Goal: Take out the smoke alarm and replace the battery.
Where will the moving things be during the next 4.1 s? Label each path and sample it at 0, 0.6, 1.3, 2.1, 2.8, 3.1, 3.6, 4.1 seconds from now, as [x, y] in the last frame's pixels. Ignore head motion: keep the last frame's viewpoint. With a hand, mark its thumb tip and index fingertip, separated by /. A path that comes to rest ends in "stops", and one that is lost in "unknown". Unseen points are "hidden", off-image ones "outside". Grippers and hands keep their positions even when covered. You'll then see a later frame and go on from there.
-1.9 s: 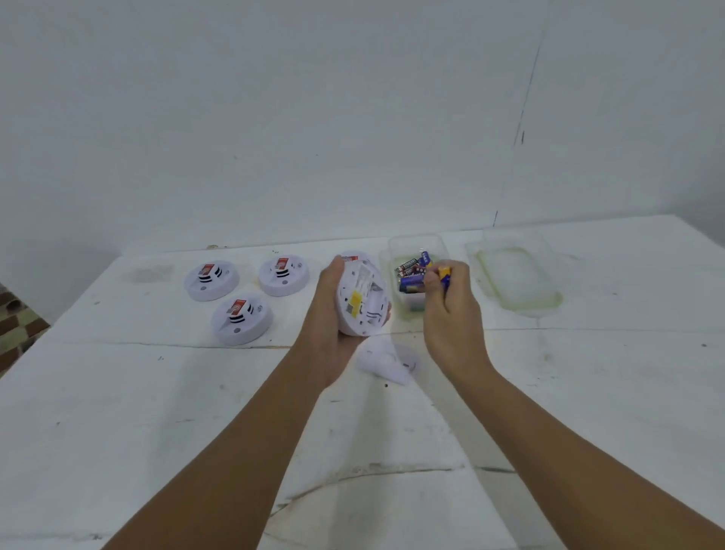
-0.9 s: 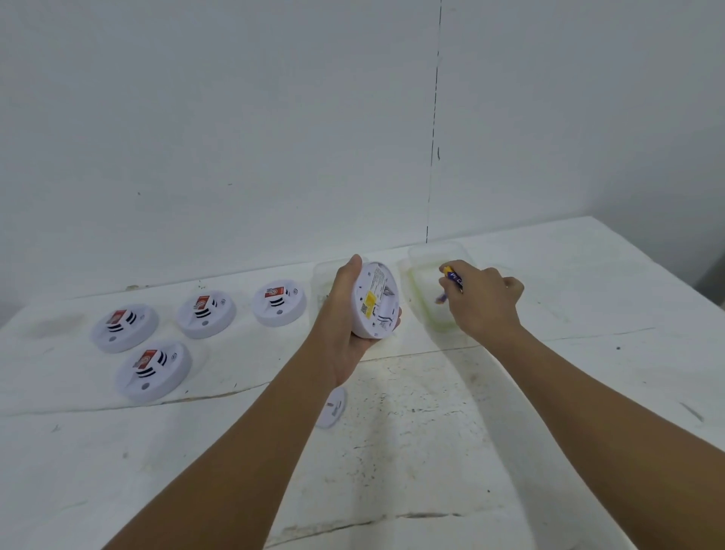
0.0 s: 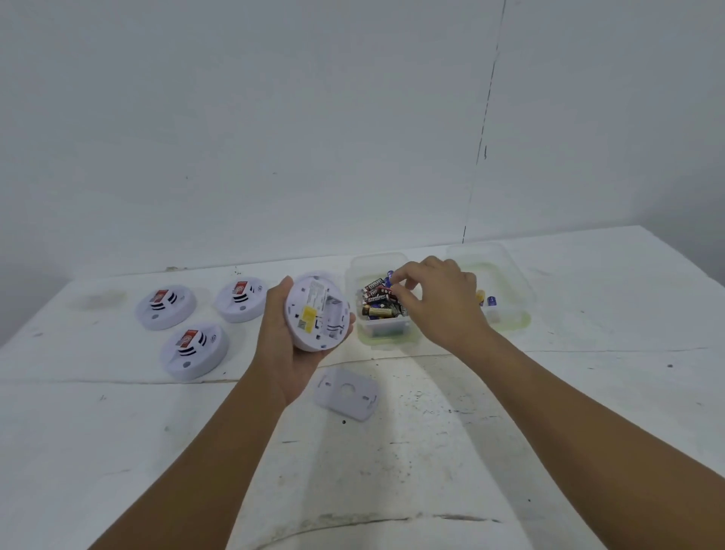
white round smoke alarm: [317, 312] [302, 330] [304, 329] [296, 343] stops
black battery: hidden hidden hidden [313, 340] [319, 348] [313, 352] [314, 352] [306, 359]
left hand: [294, 280]/[326, 284] [281, 300]/[312, 307] [281, 299]/[312, 308] [273, 311]/[312, 317] [273, 319]/[313, 327] stops
right hand: [396, 279]/[391, 279] [396, 283]/[377, 289] [380, 291]/[379, 292] [318, 334]/[320, 322] [327, 350]/[326, 332] [320, 353]/[323, 338] [324, 349]/[329, 340] [304, 370]/[311, 358]

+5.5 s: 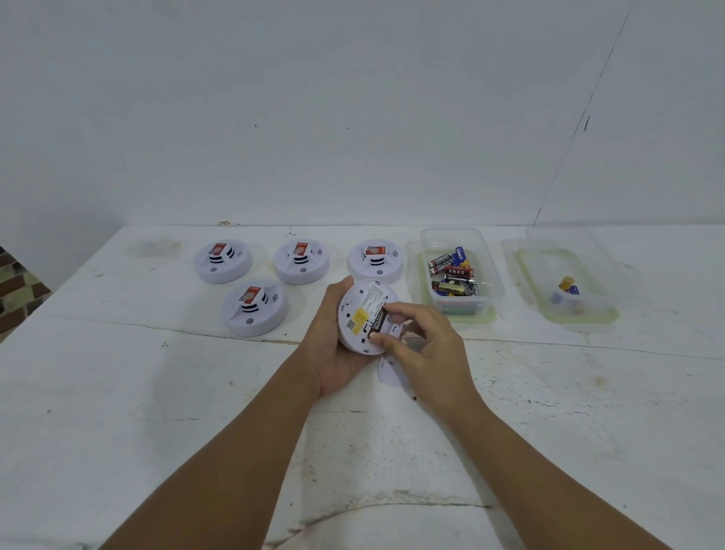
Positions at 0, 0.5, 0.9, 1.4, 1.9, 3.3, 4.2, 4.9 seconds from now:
white round smoke alarm: [369, 318] [367, 318] [370, 296] [372, 294] [373, 294] [366, 321] stops
black battery: [377, 321] [377, 320] [380, 296] [382, 294] [382, 294] [375, 324] stops
left hand: [354, 282]/[390, 300] [354, 282]/[387, 301] [352, 258]/[385, 269] [355, 262]/[385, 271] [357, 261]/[385, 269] [346, 286]/[383, 303] stops
right hand: [374, 336]/[385, 308] [368, 337]/[381, 337] [416, 255]/[419, 260] [443, 266]/[433, 268] [440, 243]/[436, 246] [407, 321]/[402, 309] stops

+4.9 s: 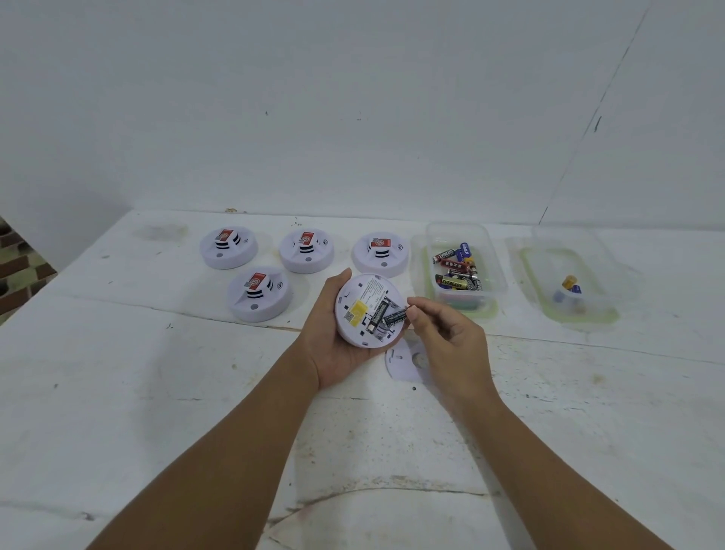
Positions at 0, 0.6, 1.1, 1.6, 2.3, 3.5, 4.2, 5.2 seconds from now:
black battery: [398, 315] [399, 314] [397, 315] [392, 317] [392, 322] [392, 321] [386, 325] [384, 319]
right hand: [413, 311]/[411, 301] [414, 315]/[415, 305] [413, 316]/[411, 298] [406, 315]/[405, 298] [412, 317]/[408, 300] [411, 316]/[410, 304] [395, 322]/[397, 320] [415, 390]/[399, 316]

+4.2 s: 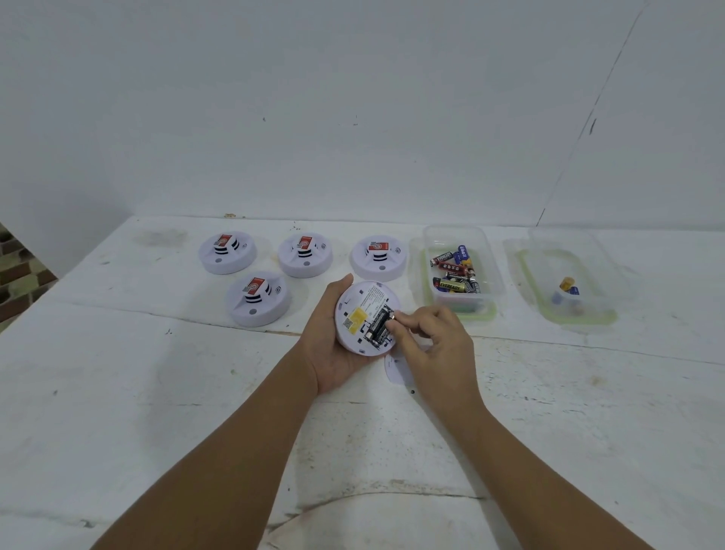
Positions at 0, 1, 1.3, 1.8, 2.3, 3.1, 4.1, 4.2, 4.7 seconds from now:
white round smoke alarm: [368, 318] [365, 314] [365, 314] [371, 318] [373, 318] [375, 319] [382, 322] [385, 320] [379, 326]
white mounting plate: [398, 369] [398, 369] [423, 366] [381, 325] [375, 321] [375, 320] hidden hidden hidden
left hand: [353, 281]/[387, 300] [347, 279]/[381, 292] [347, 280]/[381, 293] [353, 280]/[389, 290] [348, 272]/[395, 291] [357, 275]/[395, 292] [353, 294]/[370, 299] [346, 303]/[356, 304] [350, 322]/[346, 309]
right hand: [392, 326]/[395, 323] [413, 393]/[397, 319] [414, 386]/[417, 331] [368, 339]/[382, 285] [366, 336]/[372, 290] [367, 334]/[376, 287] [400, 320]/[395, 299] [405, 323]/[397, 302] [401, 333]/[389, 315]

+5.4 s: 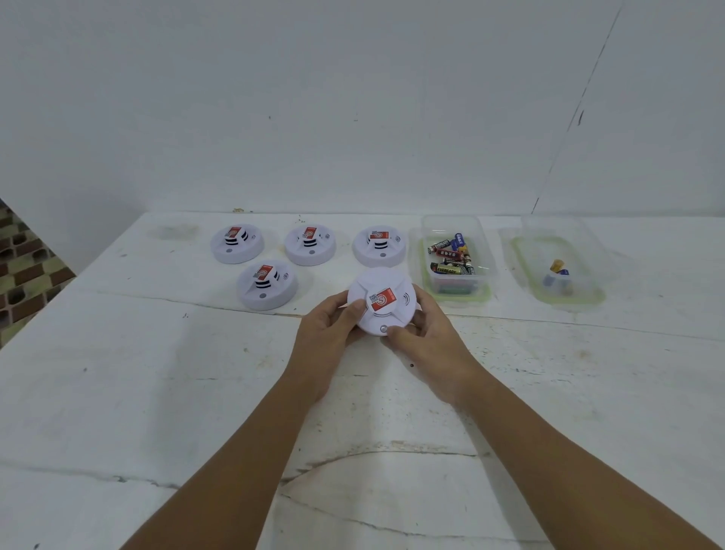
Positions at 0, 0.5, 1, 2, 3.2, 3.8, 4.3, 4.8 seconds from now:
left hand: [358, 303]/[364, 293] [360, 304]/[366, 291] [359, 303]/[366, 294] [360, 304]/[369, 296] [356, 303]/[366, 308] stops

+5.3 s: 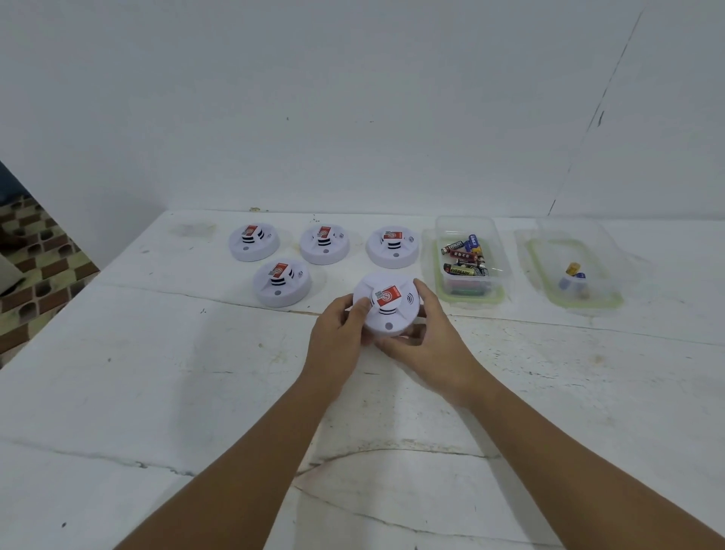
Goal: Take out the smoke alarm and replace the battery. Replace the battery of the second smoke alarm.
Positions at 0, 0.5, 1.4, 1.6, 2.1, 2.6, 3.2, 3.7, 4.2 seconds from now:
white round smoke alarm: [386, 302] [364, 283] stops
white round smoke alarm: [282, 281] [282, 281] [280, 278] [279, 281] [299, 301] [312, 324] [287, 323] [297, 328] [299, 326]
white mounting plate: hidden hidden hidden hidden [302, 298] [314, 323] [356, 336] [346, 345] hidden
left hand: [363, 297]/[370, 297] [335, 281]/[335, 300] [302, 293]/[285, 274] [287, 278]/[284, 268] [277, 266]/[323, 276] [288, 290]/[336, 301] [265, 304]/[298, 294] [278, 301]/[314, 299] [281, 299]/[317, 298]
right hand: [379, 340]/[401, 287] [348, 305]/[379, 283] [316, 303]/[316, 295] [303, 290]/[308, 277] [288, 312]/[312, 274] [300, 346]/[321, 299] [345, 352]/[354, 312] [323, 344]/[326, 321] [309, 343]/[319, 314]

